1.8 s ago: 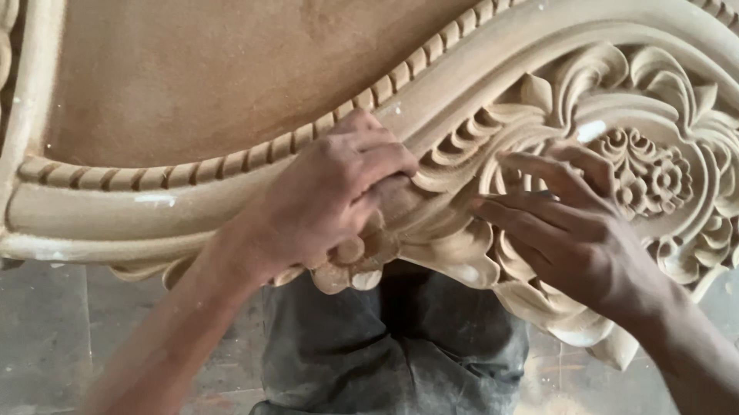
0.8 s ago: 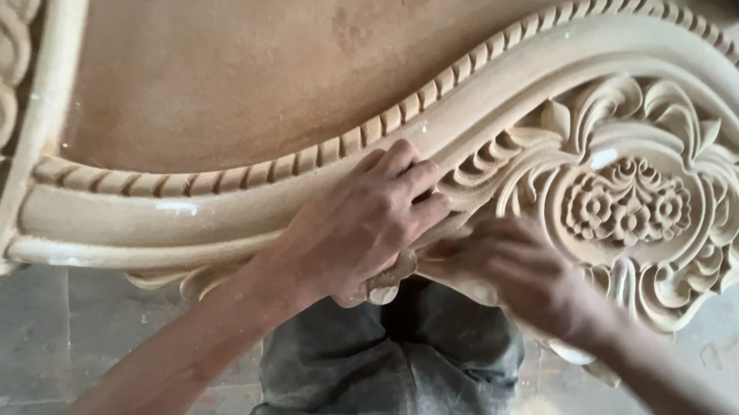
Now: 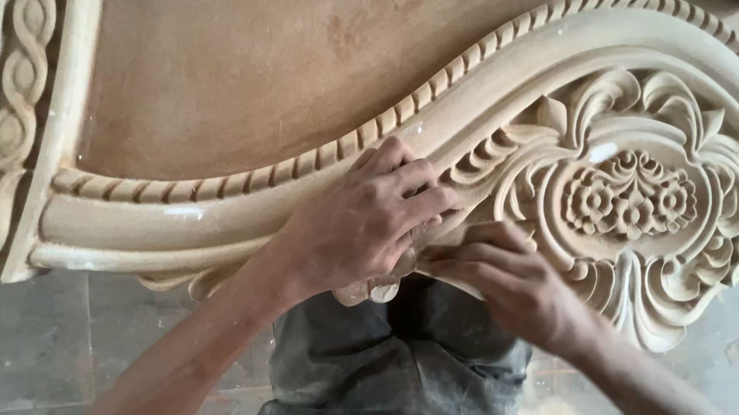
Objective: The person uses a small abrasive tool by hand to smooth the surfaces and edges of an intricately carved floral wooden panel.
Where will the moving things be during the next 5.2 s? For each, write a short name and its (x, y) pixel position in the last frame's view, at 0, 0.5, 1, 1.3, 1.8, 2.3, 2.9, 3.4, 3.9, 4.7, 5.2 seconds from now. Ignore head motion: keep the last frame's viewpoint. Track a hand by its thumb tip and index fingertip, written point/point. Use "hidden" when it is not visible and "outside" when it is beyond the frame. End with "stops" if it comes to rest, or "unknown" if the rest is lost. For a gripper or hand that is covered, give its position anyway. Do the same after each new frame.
small folded piece of dark sandpaper: (423, 257) (456, 247) (489, 237) (487, 239) (483, 241) (494, 206) (525, 189) (499, 223) (428, 269) (420, 256) (487, 213)
left hand: (420, 240)/(450, 203) (427, 226)/(441, 200) (420, 219)/(437, 201) (405, 219)/(436, 200) (413, 212)/(439, 200) (410, 216)/(439, 200) (419, 206)/(442, 191) (415, 210)/(440, 195) (407, 203)/(434, 195) (398, 198)/(430, 176) (407, 199)/(433, 177)
right hand: (469, 259)/(439, 271) (482, 255)/(454, 260) (525, 265)/(494, 246) (505, 240)/(488, 243) (497, 255)/(489, 240) (525, 235)/(489, 226) (552, 220)/(520, 210) (518, 271)/(490, 251) (453, 298)/(441, 289) (465, 271)/(445, 260) (517, 228)/(478, 229)

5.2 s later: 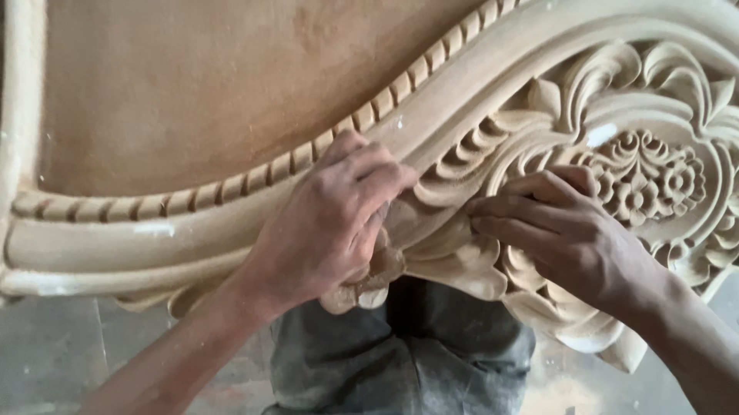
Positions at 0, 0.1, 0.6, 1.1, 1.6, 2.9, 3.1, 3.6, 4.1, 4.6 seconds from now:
small folded piece of dark sandpaper: (473, 214) hidden hidden hidden (446, 278) (529, 258) (528, 258) (550, 260) (546, 150) (540, 160)
left hand: (389, 205)/(414, 182) (382, 203)/(413, 178) (385, 218)/(412, 185) (381, 209)/(411, 180) (391, 213)/(411, 189) (431, 253)/(439, 225) (437, 251)/(441, 220) (453, 254)/(441, 216) (476, 271)/(453, 220) (439, 213)/(413, 157)
right hand: (506, 229)/(465, 232) (475, 250)/(430, 257) (488, 249)/(460, 249) (495, 306)/(465, 282) (464, 308)/(445, 299) (543, 273)/(545, 255) (538, 274)/(543, 255) (553, 277)/(558, 259) (574, 136)/(573, 135) (576, 155)/(542, 155)

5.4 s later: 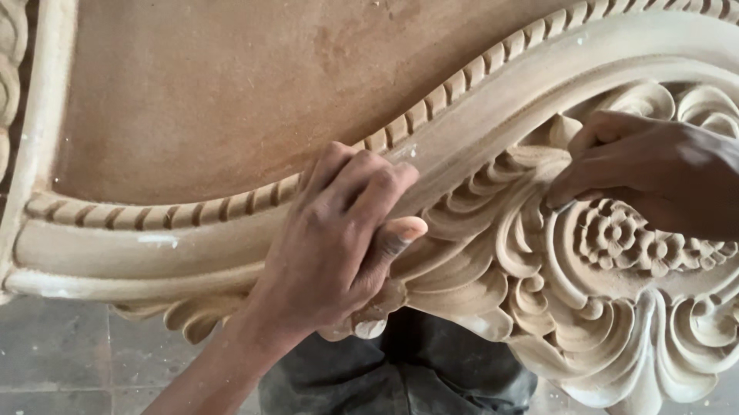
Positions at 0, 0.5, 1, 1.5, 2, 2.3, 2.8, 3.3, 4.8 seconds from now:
small folded piece of dark sandpaper: (548, 206) (551, 200) (540, 212) (612, 165) (430, 259) (490, 249) (553, 210) (553, 211) (583, 165)
left hand: (426, 229)/(408, 177) (423, 226)/(404, 176) (423, 227)/(405, 175) (430, 241)/(413, 181) (454, 291)/(481, 248) (475, 271)/(521, 237) (517, 198)/(559, 202) (529, 188)/(561, 194) (566, 161)/(598, 157)
right hand: (584, 201)/(551, 199) (574, 197)/(555, 199) (564, 185)/(545, 197) (663, 172)/(641, 166) (456, 276)/(420, 235) (698, 138)/(724, 142) outside outside (725, 109)/outside

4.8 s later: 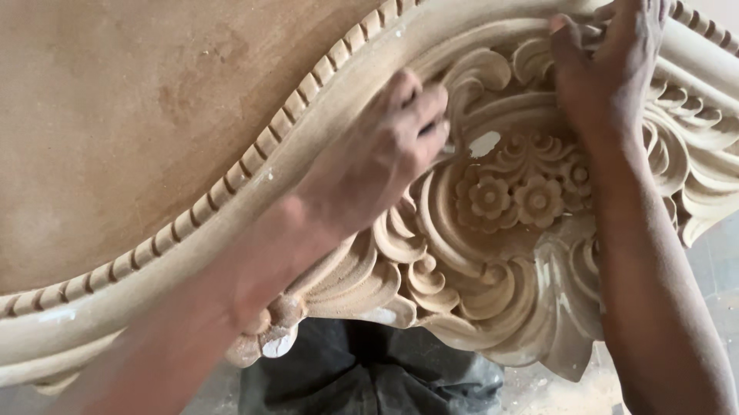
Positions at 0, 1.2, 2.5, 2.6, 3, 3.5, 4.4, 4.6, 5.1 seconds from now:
small folded piece of dark sandpaper: (434, 130) hidden hidden (432, 143) (303, 277) (317, 259) (199, 244) (169, 240) (278, 294)
left hand: (418, 131)/(444, 119) (426, 137)/(435, 134) (439, 163)/(448, 173) (416, 154)/(431, 163) (295, 302)/(319, 276) (286, 280)/(326, 261) (277, 290)/(294, 282) (170, 278)/(196, 251) (272, 333)/(275, 304)
right hand: (576, 37)/outside (582, 34)/(600, 3) (572, 41)/(593, 8) (576, 43)/(597, 6) (559, 48)/(585, 6) (565, 44)/outside (573, 44)/(585, 6) (563, 51)/(579, 5) (579, 51)/(590, 12)

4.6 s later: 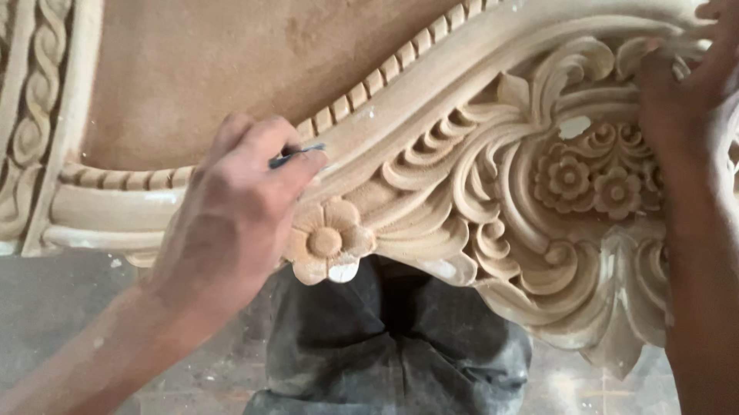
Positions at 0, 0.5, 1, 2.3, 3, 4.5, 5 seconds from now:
small folded piece of dark sandpaper: (296, 154) (370, 227) (379, 229) (460, 270) (499, 164) (463, 139) (507, 162)
left hand: (288, 188)/(315, 170) (357, 260)/(368, 234) (388, 244)/(399, 236) (459, 280)/(446, 269) (438, 116)/(464, 65) (433, 106)/(454, 51) (440, 87)/(448, 33)
right hand: (667, 70)/(699, 28) (678, 75)/(700, 39) (679, 59)/(667, 53) (464, 286)/(472, 256) (481, 168)/(490, 142) (455, 134)/(456, 119) (495, 137)/(494, 130)

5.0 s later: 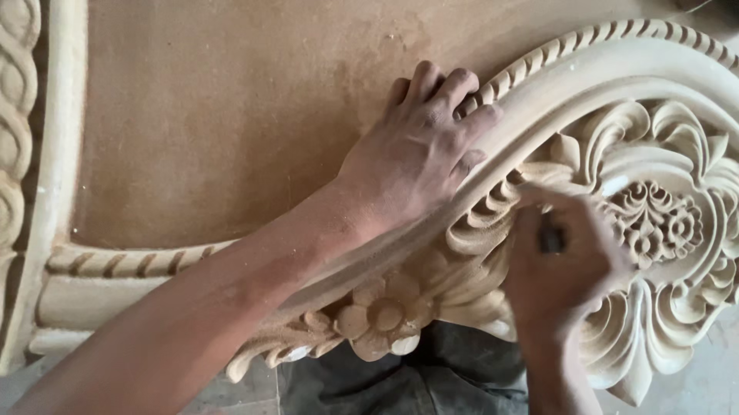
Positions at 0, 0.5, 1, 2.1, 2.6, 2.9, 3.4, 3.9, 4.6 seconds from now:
small folded piece of dark sandpaper: (545, 225) (590, 197) (506, 201) (558, 182) (498, 216) (475, 211) (487, 218) (479, 218) (523, 204)
left hand: (482, 146)/(500, 95) (494, 172)/(490, 110) (475, 159)/(495, 112) (480, 156)/(499, 99) (470, 159)/(483, 112) (466, 157)/(482, 113) (462, 163)/(485, 113) (465, 156)/(477, 116) (468, 154)/(477, 115)
right hand: (531, 197)/(530, 191) (583, 171)/(577, 179) (503, 207)/(506, 199) (570, 199)/(572, 193) (501, 221)/(510, 209) (476, 216)/(482, 204) (492, 222)/(496, 220) (491, 238)/(492, 223) (527, 200)/(528, 202)

